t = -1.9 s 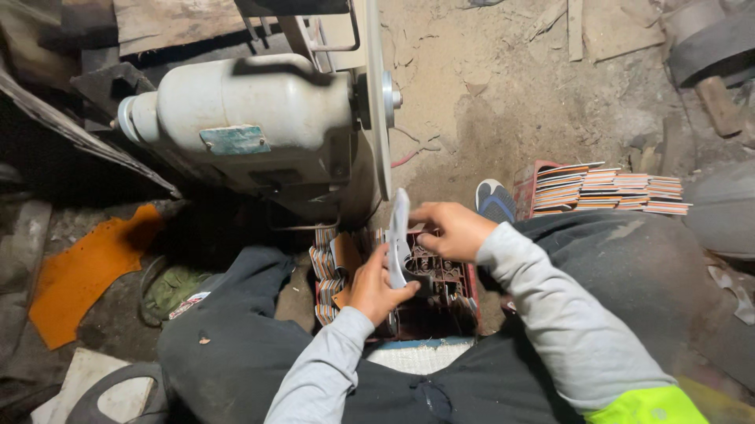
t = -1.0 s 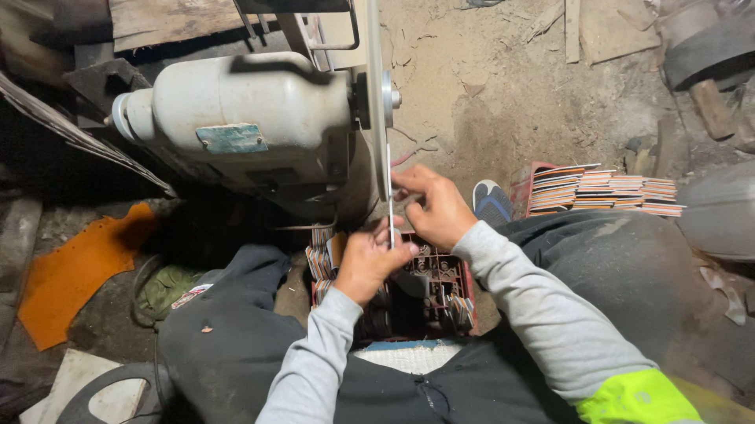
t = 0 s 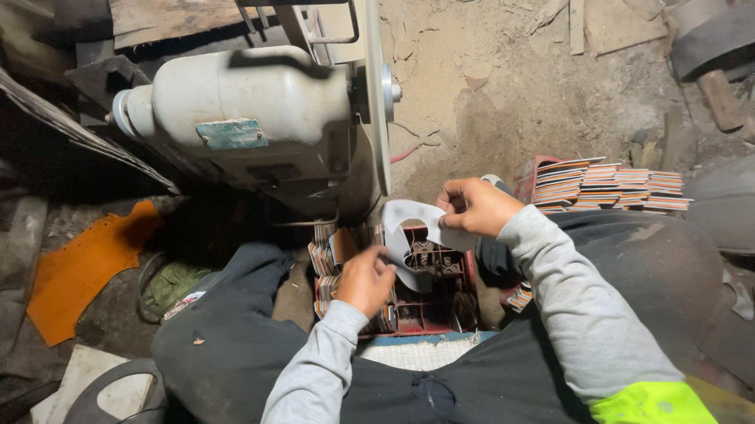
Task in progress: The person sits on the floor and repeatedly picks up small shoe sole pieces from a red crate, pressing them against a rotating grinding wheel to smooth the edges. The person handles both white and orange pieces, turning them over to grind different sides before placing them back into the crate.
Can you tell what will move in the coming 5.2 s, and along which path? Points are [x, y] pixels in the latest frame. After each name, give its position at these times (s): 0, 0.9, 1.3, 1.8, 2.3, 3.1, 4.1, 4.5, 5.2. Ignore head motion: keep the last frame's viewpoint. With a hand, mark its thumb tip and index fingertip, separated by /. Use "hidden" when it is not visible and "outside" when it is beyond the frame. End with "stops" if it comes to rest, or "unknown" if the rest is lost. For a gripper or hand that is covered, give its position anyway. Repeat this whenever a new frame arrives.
white curved sole piece: [401, 226] [406, 257] [407, 250] stops
white curved sole piece: hidden hidden hidden hidden [395, 216] [396, 175] [394, 180] [398, 205] [393, 178]
left hand: [392, 269]/[387, 253] [360, 272]/[343, 255] [370, 280]/[352, 266] [375, 277]/[353, 271] [408, 272]/[389, 245] [404, 219]/[404, 208] [405, 230]/[402, 209] [414, 262]/[412, 237] [400, 221]/[404, 209]
right hand: [443, 224]/[446, 215] [415, 248]/[408, 222] [417, 277]/[413, 254] [408, 273]/[403, 265] [399, 248]/[403, 226] [413, 189]/[399, 151] [411, 188]/[399, 150] [423, 221]/[401, 186] [406, 196]/[394, 151]

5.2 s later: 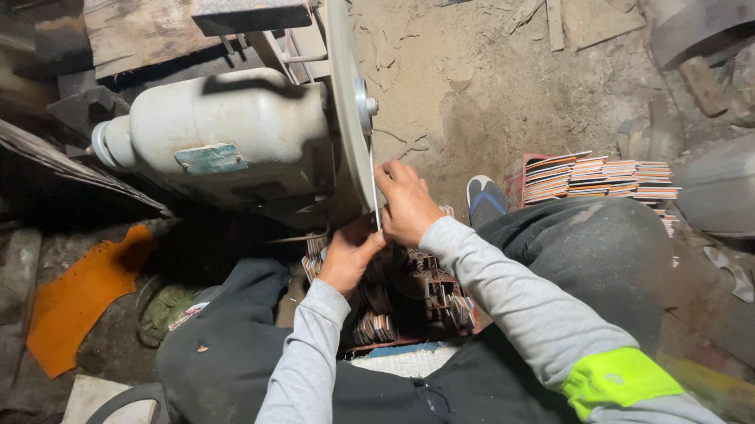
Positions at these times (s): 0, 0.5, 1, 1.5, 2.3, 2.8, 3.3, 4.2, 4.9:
white curved sole piece: [375, 192] [395, 215] [373, 192] [401, 208] [378, 205] [382, 190] [380, 213] [382, 194] [381, 218]
left hand: [385, 234]/[389, 221] [403, 273]/[393, 245] [381, 233]/[386, 227] [409, 267]/[399, 238] [393, 258]/[398, 246] [395, 233]/[396, 216] [401, 269]/[400, 249] [402, 235]/[398, 216] [401, 259]/[400, 239]
right hand: [389, 208]/[375, 165] [409, 231]/[392, 211] [382, 210]/[372, 167] [416, 228]/[408, 213] [391, 237]/[377, 204] [398, 212]/[384, 172] [400, 244]/[380, 204] [402, 189]/[386, 170] [401, 217]/[385, 198]

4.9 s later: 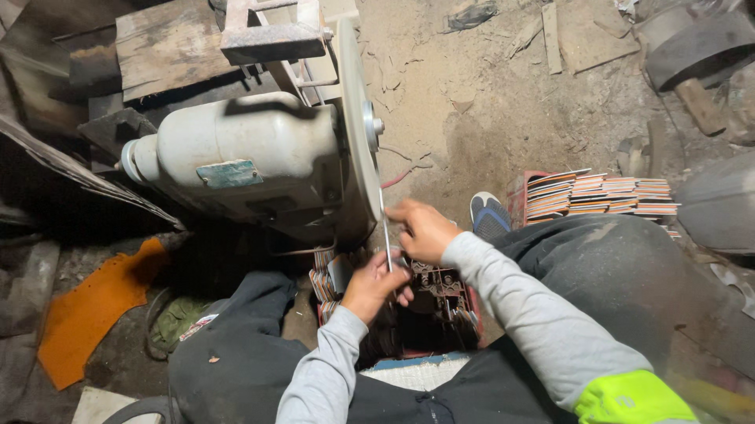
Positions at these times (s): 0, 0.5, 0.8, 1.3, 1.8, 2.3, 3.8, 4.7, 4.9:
white curved sole piece: [386, 232] [382, 209] [382, 221] [381, 214] [387, 219] [384, 242] [423, 273] stops
left hand: [406, 272]/[405, 253] [402, 253]/[405, 237] [400, 265]/[404, 247] [403, 259]/[404, 232] [406, 263]/[407, 236] [407, 279]/[390, 247] [373, 280]/[352, 248] [351, 265]/[334, 247] [349, 266]/[333, 250]
right hand: [406, 232]/[390, 213] [397, 213]/[383, 190] [395, 229]/[385, 203] [397, 222]/[385, 197] [405, 222]/[396, 203] [415, 240]/[392, 226] [444, 260]/[444, 257] [414, 291]/[413, 286] [415, 294]/[413, 287]

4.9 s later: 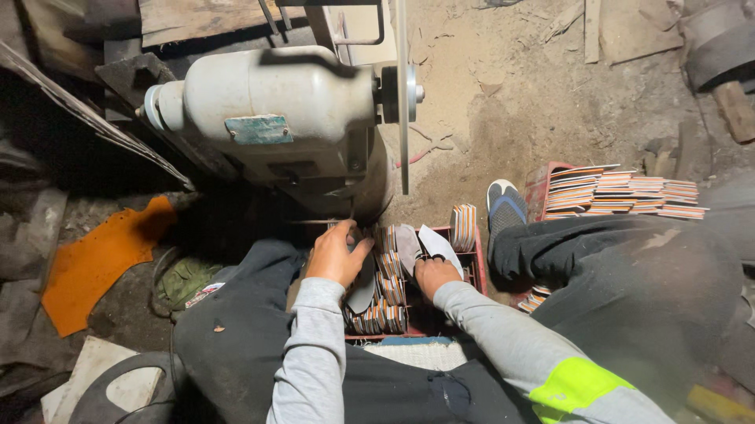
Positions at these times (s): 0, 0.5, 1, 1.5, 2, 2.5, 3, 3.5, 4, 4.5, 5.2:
orange curved sole piece: hidden [435, 244] [442, 204] [414, 178] [413, 203] [415, 184] [414, 195] [423, 186] [414, 181] [422, 205] [413, 183]
left hand: [369, 242]/[352, 224] [402, 244]/[380, 228] [442, 256]/[446, 245] [421, 218]/[424, 225] [423, 252]/[424, 235] [421, 235]/[424, 218] [425, 248]/[430, 238] [427, 242]/[427, 220] [423, 229]/[426, 223] [418, 259]/[403, 230] [419, 230]/[420, 229]
right hand: [426, 277]/[424, 270] [464, 234]/[455, 221] [453, 186]/[446, 156] [429, 189]/[417, 153] [433, 215]/[416, 182] [430, 190]/[418, 151] [424, 209]/[412, 168] [439, 197]/[420, 162] [423, 198]/[412, 151] [441, 221]/[423, 201] [421, 199]/[411, 152]

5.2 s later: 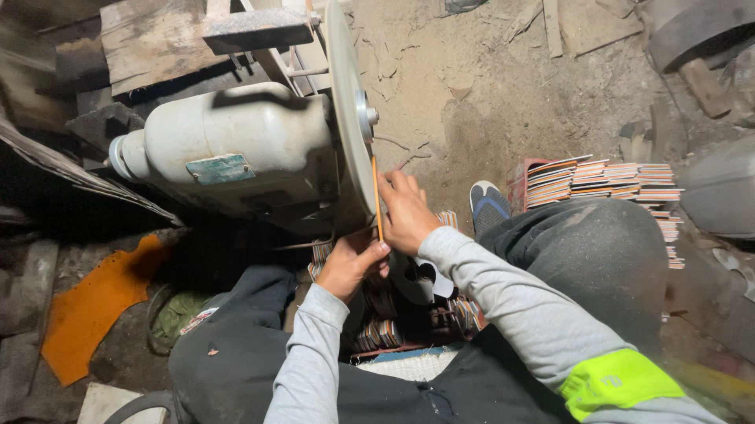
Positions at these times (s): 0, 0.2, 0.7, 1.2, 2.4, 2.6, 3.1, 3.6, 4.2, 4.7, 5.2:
orange curved sole piece: [377, 199] [378, 215] [392, 203] [379, 203] [381, 192] [378, 194] [397, 234] [376, 199] [394, 226] [376, 199] [393, 229]
left hand: [387, 244]/[390, 242] [388, 267]/[395, 256] [406, 252]/[402, 233] [393, 257]/[397, 241] [404, 234]/[395, 213] [401, 236]/[394, 216] [410, 279]/[375, 240] [401, 245]/[390, 220] [416, 273]/[380, 238] [399, 247]/[397, 224] [409, 279]/[370, 240]
right hand: [389, 213]/[373, 169] [392, 235]/[374, 191] [406, 214]/[387, 182] [402, 227]/[379, 179] [400, 194]/[380, 169] [402, 198]/[376, 169] [418, 226]/[401, 221] [395, 200]/[373, 176] [411, 224]/[400, 213] [392, 205]/[373, 181] [416, 227]/[401, 219]

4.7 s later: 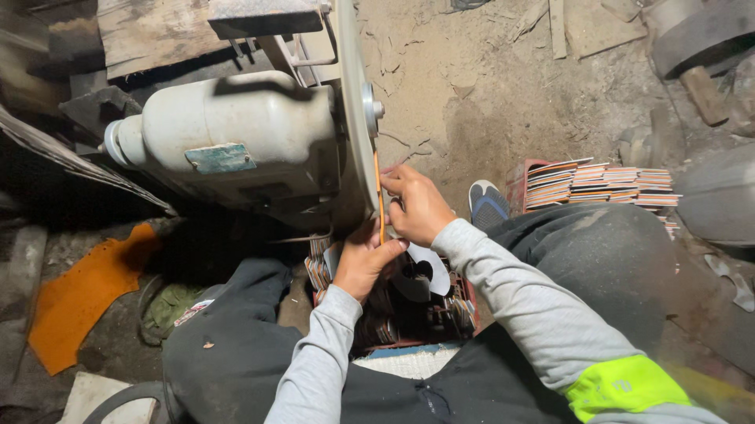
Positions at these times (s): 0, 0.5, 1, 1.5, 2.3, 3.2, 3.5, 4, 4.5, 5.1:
orange curved sole piece: [380, 197] [395, 228] [403, 222] [419, 220] [382, 206] [379, 195] [390, 237] [382, 191] [392, 239] [387, 190]
left hand: [402, 246]/[400, 222] [410, 278]/[372, 238] [417, 272]/[381, 232] [417, 270]/[388, 228] [400, 257]/[399, 232] [398, 242]/[394, 221] [401, 285]/[388, 256] [395, 233]/[395, 220] [406, 292]/[391, 264] [397, 226]/[396, 213]
right hand: [396, 203]/[377, 178] [419, 226]/[404, 218] [413, 206]/[396, 198] [420, 204]/[421, 202] [400, 213]/[381, 188] [395, 199]/[381, 174] [414, 234]/[394, 223] [397, 197]/[381, 167] [416, 245]/[395, 228] [402, 198]/[383, 159]

